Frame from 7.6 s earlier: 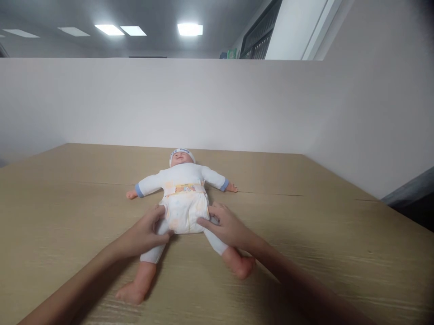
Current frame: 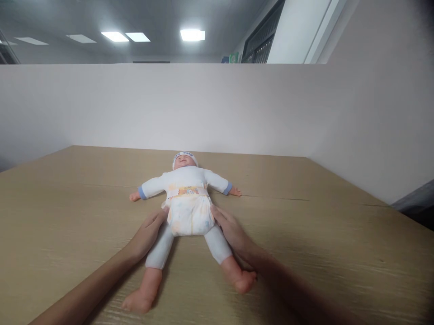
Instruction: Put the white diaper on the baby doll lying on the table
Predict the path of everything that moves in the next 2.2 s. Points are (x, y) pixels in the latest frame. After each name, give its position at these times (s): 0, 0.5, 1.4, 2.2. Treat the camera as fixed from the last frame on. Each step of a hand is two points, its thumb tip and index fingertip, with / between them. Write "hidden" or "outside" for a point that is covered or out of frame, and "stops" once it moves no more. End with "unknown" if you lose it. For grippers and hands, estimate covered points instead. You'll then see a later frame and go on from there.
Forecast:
left hand: (171, 205)/(176, 218) (176, 210)/(177, 222) (182, 221)/(180, 229) (185, 224)/(176, 233)
right hand: (210, 203)/(200, 209) (209, 205)/(200, 208) (204, 211)/(195, 213) (198, 223)/(193, 216)

